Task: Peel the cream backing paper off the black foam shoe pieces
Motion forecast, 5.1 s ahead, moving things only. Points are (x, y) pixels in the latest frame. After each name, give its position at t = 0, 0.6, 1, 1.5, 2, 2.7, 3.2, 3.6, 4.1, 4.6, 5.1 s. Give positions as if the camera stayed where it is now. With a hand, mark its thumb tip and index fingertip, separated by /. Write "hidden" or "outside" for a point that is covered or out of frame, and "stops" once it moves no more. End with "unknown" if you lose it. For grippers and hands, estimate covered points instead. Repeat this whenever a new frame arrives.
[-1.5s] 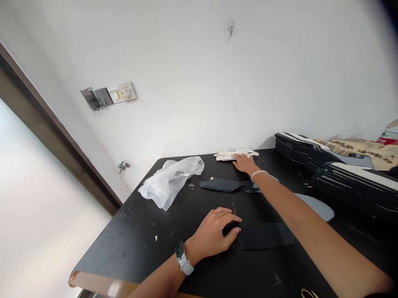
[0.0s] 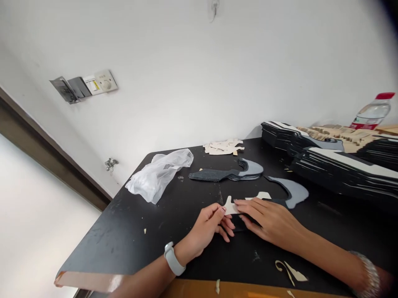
cream shoe-shaped adhesive piece: (244, 203) (262, 209) (262, 210) (261, 210) (240, 218) (227, 203) (233, 207) (228, 204) (236, 196) (228, 192) (226, 205)
crumpled tan backing paper: hidden hidden hidden hidden (231, 217) (202, 188) (213, 200) (206, 194) (180, 186) hidden hidden
left hand: (227, 206)/(230, 219) (236, 218)/(231, 230) (236, 215)/(230, 229) (237, 220)/(231, 232) (225, 215)/(221, 224) (188, 188)/(187, 194) (205, 191)/(203, 197) (208, 190)/(206, 204) (183, 181)/(181, 187) (217, 208)/(228, 211) (213, 201)/(209, 200)
right hand: (245, 216)/(238, 212) (237, 224)/(236, 232) (238, 224)/(236, 232) (238, 229)/(236, 234) (242, 217)/(241, 233) (252, 212)/(259, 232) (258, 211)/(260, 225) (256, 211)/(255, 227) (262, 202)/(261, 214) (256, 202)/(256, 212) (255, 205)/(256, 214)

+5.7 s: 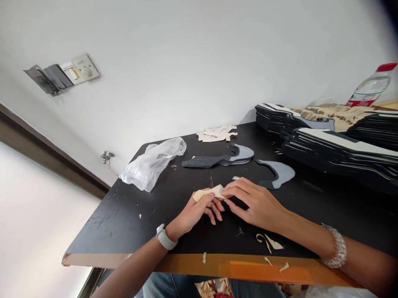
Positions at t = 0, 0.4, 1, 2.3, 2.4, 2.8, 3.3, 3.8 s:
tan backing paper scrap: hidden hidden hidden (249, 184) (248, 202) (230, 184) (235, 184) (223, 227)
left hand: (216, 190)/(221, 201) (220, 195)/(224, 203) (220, 198)/(224, 205) (209, 192)/(213, 179) (206, 192)/(210, 179) (203, 189)/(206, 180) (202, 190)/(208, 183) (202, 188)/(201, 178)
right hand: (232, 200)/(227, 198) (230, 200)/(227, 201) (232, 198)/(232, 202) (253, 174)/(258, 179) (256, 172)/(261, 180) (234, 192)/(233, 183) (237, 190)/(237, 190) (240, 209)/(250, 219)

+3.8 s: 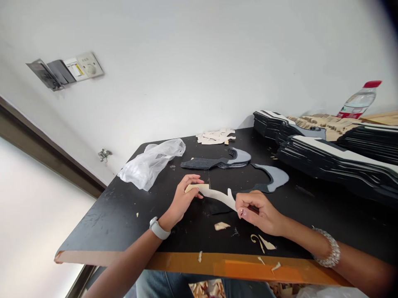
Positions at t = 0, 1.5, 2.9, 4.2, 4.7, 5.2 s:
cream shoe-shaped adhesive piece: (215, 195) (227, 218) (214, 230) (194, 228) stops
thin curled backing paper strip: hidden (219, 198) (239, 181) hidden hidden hidden
left hand: (200, 188)/(200, 179) (220, 202)/(220, 204) (219, 208)/(221, 199) (210, 220)/(227, 210) (212, 219)/(230, 209) (213, 223)/(231, 207)
right hand: (237, 208)/(246, 218) (224, 200)/(220, 200) (253, 171)/(253, 175) (230, 195)/(222, 194) (226, 199)/(223, 201) (227, 201)/(227, 203)

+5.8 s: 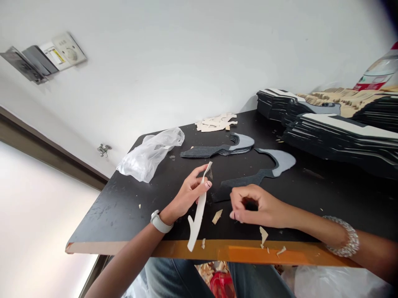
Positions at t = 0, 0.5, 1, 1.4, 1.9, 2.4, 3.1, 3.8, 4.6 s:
cream shoe-shaped adhesive piece: (200, 211) (211, 179) (219, 192) (229, 207) (248, 182) (243, 149) (233, 159) (232, 182) (230, 182)
black foam shoe piece with grey curved end: (255, 178) (255, 178) (255, 178) (255, 178) (233, 185) (235, 182) (235, 179) (229, 173) (229, 173)
left hand: (212, 184)/(211, 167) (194, 165)/(202, 171) (191, 166)/(207, 170) (212, 186)/(207, 160) (229, 204)/(228, 181) (222, 191)/(220, 180) (225, 200)/(227, 174) (206, 189)/(218, 170) (209, 182)/(219, 172)
right hand: (230, 211)/(243, 214) (229, 191)/(225, 205) (235, 175)/(227, 180) (227, 193)/(238, 193) (243, 171)/(254, 172) (236, 174)/(243, 159) (235, 177)/(235, 162) (231, 183)/(246, 183) (230, 181)/(245, 183)

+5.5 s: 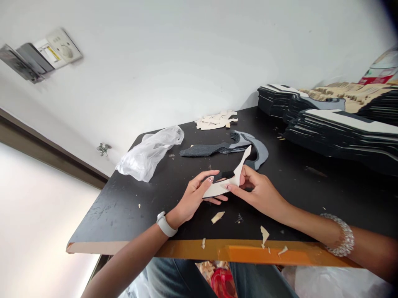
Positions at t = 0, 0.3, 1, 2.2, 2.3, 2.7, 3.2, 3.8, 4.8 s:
cream shoe-shaped adhesive piece: (226, 184) (224, 185) (222, 186) (222, 193) (221, 197) (220, 200) (219, 199) (218, 200) (221, 233)
black foam shoe piece with grey curved end: (228, 175) (226, 176) (225, 176) (222, 185) (222, 189) (222, 190) (221, 189) (221, 190) (217, 218)
left hand: (215, 177)/(218, 172) (216, 178)/(220, 174) (216, 178)/(219, 175) (214, 199)/(221, 181) (217, 200)/(223, 184) (223, 201)/(225, 182) (223, 199)/(225, 183) (220, 203)/(222, 187) (226, 204)/(223, 207)
right hand: (228, 186)/(244, 185) (228, 187)/(241, 187) (230, 185)/(240, 187) (229, 188)/(241, 192) (227, 193)/(240, 197) (227, 191)/(238, 197) (229, 190)/(236, 196) (229, 183)/(246, 192) (228, 187)/(237, 192)

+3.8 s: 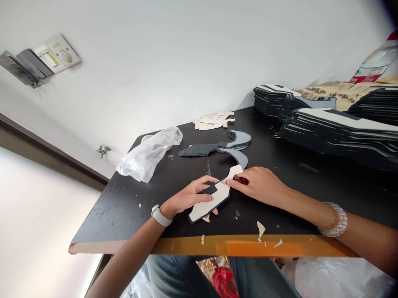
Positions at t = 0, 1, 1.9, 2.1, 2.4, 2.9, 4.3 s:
cream shoe-shaped adhesive piece: (216, 197) (217, 228) (199, 220) (198, 221) (198, 220) (190, 213) (293, 127)
black foam shoe piece with grey curved end: (219, 188) (215, 215) (204, 212) (203, 213) (202, 210) (209, 197) (333, 122)
left hand: (217, 200)/(219, 184) (223, 201)/(221, 204) (222, 192)/(216, 201) (222, 193)/(214, 200) (223, 191)/(217, 199) (214, 187)/(221, 188) (182, 163)/(186, 165)
right hand: (226, 181)/(243, 190) (225, 185)/(234, 189) (224, 187)/(232, 195) (224, 188)/(232, 194) (227, 184)/(240, 185) (225, 198)/(214, 185) (328, 133)/(330, 117)

